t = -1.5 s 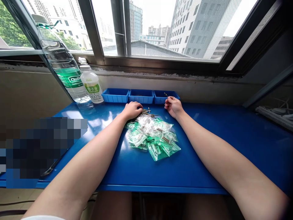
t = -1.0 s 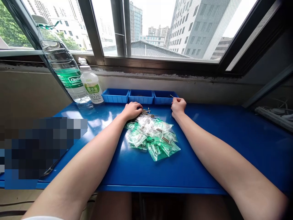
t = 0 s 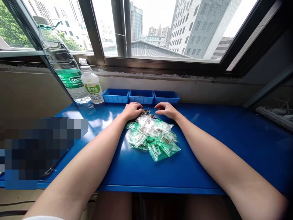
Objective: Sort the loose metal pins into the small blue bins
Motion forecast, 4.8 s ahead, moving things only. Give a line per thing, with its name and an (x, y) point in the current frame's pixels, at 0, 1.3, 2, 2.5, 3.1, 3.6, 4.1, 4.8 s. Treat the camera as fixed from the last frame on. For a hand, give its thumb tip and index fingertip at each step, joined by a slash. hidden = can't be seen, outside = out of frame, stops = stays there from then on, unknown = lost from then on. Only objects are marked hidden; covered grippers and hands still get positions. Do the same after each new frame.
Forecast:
thin metal pin: hidden (155, 109) (165, 100) (171, 95) hidden hidden hidden hidden
thin metal pin: hidden hidden hidden hidden hidden hidden (152, 113) (157, 101)
right hand: (155, 112)/(155, 109) (154, 104)/(161, 112) (162, 96)/(164, 103) (171, 94)/(171, 99) (167, 98)/(167, 101) (150, 115)/(151, 110) (152, 113)/(151, 113) (157, 100)/(161, 106)

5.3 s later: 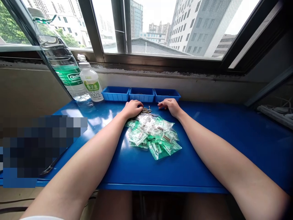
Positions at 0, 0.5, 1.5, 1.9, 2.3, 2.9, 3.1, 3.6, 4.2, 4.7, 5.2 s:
thin metal pin: (160, 102) (165, 93) hidden hidden hidden hidden hidden hidden hidden hidden hidden
thin metal pin: hidden hidden hidden hidden hidden hidden (151, 112) (159, 102) (160, 99) (162, 94) hidden
right hand: (162, 103)/(161, 106) (164, 95)/(165, 99) (169, 95)/(169, 98) (154, 105)/(154, 104) (149, 114)/(148, 109) (152, 112)/(150, 111) (152, 112)/(151, 112) (156, 99)/(160, 102) (159, 99)/(159, 100) (162, 94)/(163, 99) (169, 92)/(169, 98)

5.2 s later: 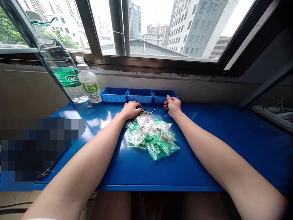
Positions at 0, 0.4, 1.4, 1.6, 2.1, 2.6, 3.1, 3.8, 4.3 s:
thin metal pin: (153, 111) (153, 111) (149, 111) (152, 108) (159, 97) (167, 95) hidden hidden hidden
thin metal pin: hidden hidden hidden (154, 114) (154, 114) (154, 114) (154, 114) (150, 112) (155, 104)
right hand: (166, 93)/(167, 99) (155, 102)/(157, 102) (152, 110)/(153, 111) (153, 107)/(155, 110) (158, 97)/(161, 101) (167, 93)/(166, 98) (166, 93)/(166, 100) (151, 112)/(152, 113) (155, 104)/(153, 105)

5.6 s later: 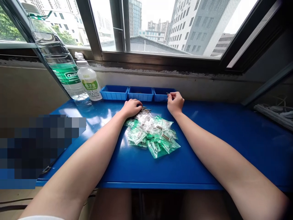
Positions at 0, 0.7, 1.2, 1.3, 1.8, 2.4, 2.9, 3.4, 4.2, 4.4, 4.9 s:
thin metal pin: hidden hidden hidden hidden hidden (146, 109) (149, 108) (164, 96) (175, 92) (174, 92) hidden
right hand: (170, 94)/(168, 94) (169, 95)/(169, 98) (153, 106)/(153, 103) (151, 111)/(150, 106) (151, 109)/(150, 109) (149, 111)/(146, 109) (152, 107)/(153, 111) (163, 92)/(166, 101) (175, 93)/(175, 97) (173, 93)/(175, 97) (172, 93)/(173, 96)

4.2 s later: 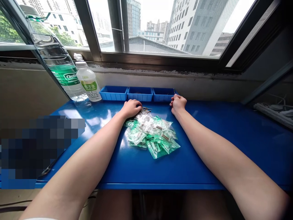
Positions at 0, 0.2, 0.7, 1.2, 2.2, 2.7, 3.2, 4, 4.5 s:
thin metal pin: hidden hidden hidden (148, 109) (152, 105) (157, 98) (168, 92) hidden hidden
right hand: (174, 93)/(175, 97) (173, 93)/(174, 97) (171, 93)/(172, 96) (160, 95)/(161, 98) (154, 105)/(155, 109) (158, 94)/(161, 103) (169, 94)/(168, 97) (166, 93)/(165, 98) (147, 113)/(145, 111)

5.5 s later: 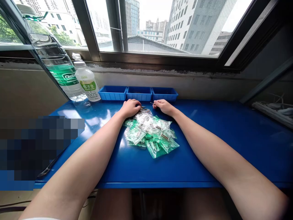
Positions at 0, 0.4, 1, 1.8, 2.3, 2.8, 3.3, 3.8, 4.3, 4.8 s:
thin metal pin: (152, 103) (155, 97) hidden hidden hidden hidden hidden hidden hidden hidden
left hand: (140, 106)/(141, 107) (140, 106)/(141, 107) (140, 106)/(141, 107) (140, 106)/(141, 107) (140, 106)/(142, 107) (137, 101)/(139, 103) (140, 105)/(143, 107) stops
right hand: (151, 101)/(155, 108) (156, 94)/(159, 102) unknown

